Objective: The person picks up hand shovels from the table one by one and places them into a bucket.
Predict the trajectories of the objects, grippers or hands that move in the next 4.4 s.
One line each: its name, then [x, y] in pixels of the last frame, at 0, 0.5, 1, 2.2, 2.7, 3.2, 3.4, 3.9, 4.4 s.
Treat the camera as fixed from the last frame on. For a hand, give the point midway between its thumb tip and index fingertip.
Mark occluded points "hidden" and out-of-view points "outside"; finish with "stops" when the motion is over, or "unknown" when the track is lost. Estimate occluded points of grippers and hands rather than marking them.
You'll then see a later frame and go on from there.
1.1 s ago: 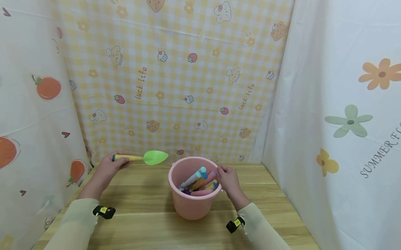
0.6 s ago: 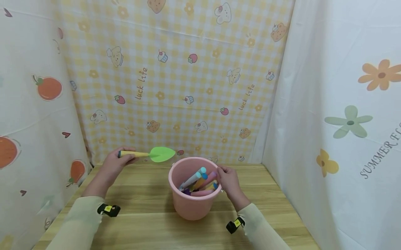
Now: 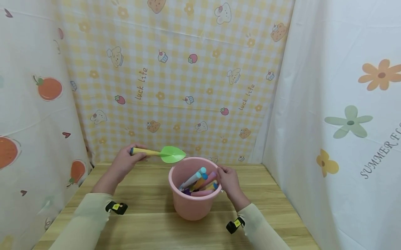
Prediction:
green hand shovel with wooden handle: [160, 153] [171, 153] [179, 155] [191, 161] [194, 164] [195, 169] [195, 169] [194, 172] hidden
left hand: [144, 151] [156, 151] [167, 153] [185, 160] [191, 164] [192, 169] [193, 171] [195, 175] unknown

